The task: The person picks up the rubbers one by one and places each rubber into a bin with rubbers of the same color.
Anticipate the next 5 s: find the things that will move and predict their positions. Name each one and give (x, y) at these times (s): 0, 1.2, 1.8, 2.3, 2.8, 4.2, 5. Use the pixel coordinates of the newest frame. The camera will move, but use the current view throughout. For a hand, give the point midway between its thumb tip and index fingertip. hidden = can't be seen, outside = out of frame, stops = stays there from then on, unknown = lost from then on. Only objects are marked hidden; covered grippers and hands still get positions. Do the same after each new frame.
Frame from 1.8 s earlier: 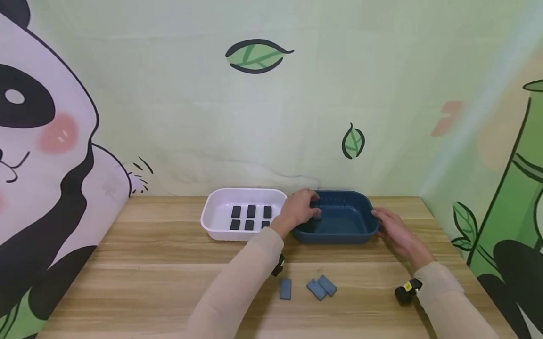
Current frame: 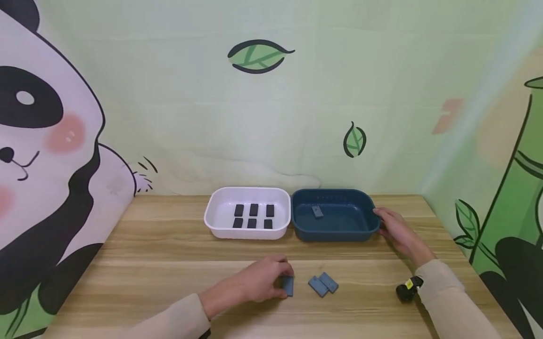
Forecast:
blue rectangular rubber: (288, 285) (288, 285) (314, 240) (324, 217) (325, 224) stops
left hand: (285, 278) (286, 278) (309, 236) (319, 215) (319, 218) (314, 207) (314, 273)

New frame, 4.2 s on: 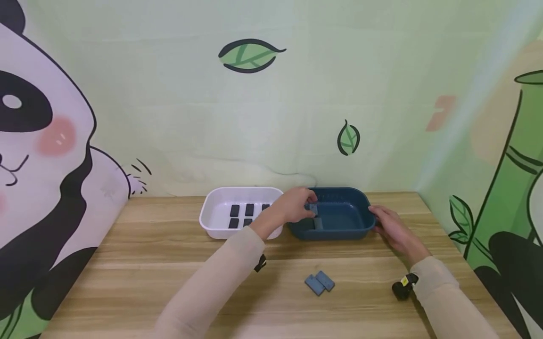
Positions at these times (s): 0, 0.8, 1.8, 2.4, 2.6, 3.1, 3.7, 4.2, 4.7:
blue rectangular rubber: (314, 284) (314, 284) (313, 281) (322, 230) (324, 216) (327, 202) (329, 209) stops
left hand: (310, 206) (311, 272) (305, 273) (314, 227) (316, 212) (321, 200) (322, 204) (322, 205) (326, 202)

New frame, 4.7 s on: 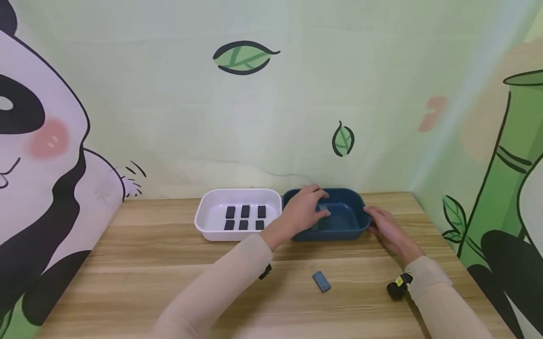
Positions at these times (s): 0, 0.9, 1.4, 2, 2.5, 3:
blue rectangular rubber: (322, 281) (322, 281) (323, 281) (332, 248) (328, 214) (329, 223)
left hand: (321, 203) (315, 273) (316, 276) (325, 243) (323, 211) (323, 217)

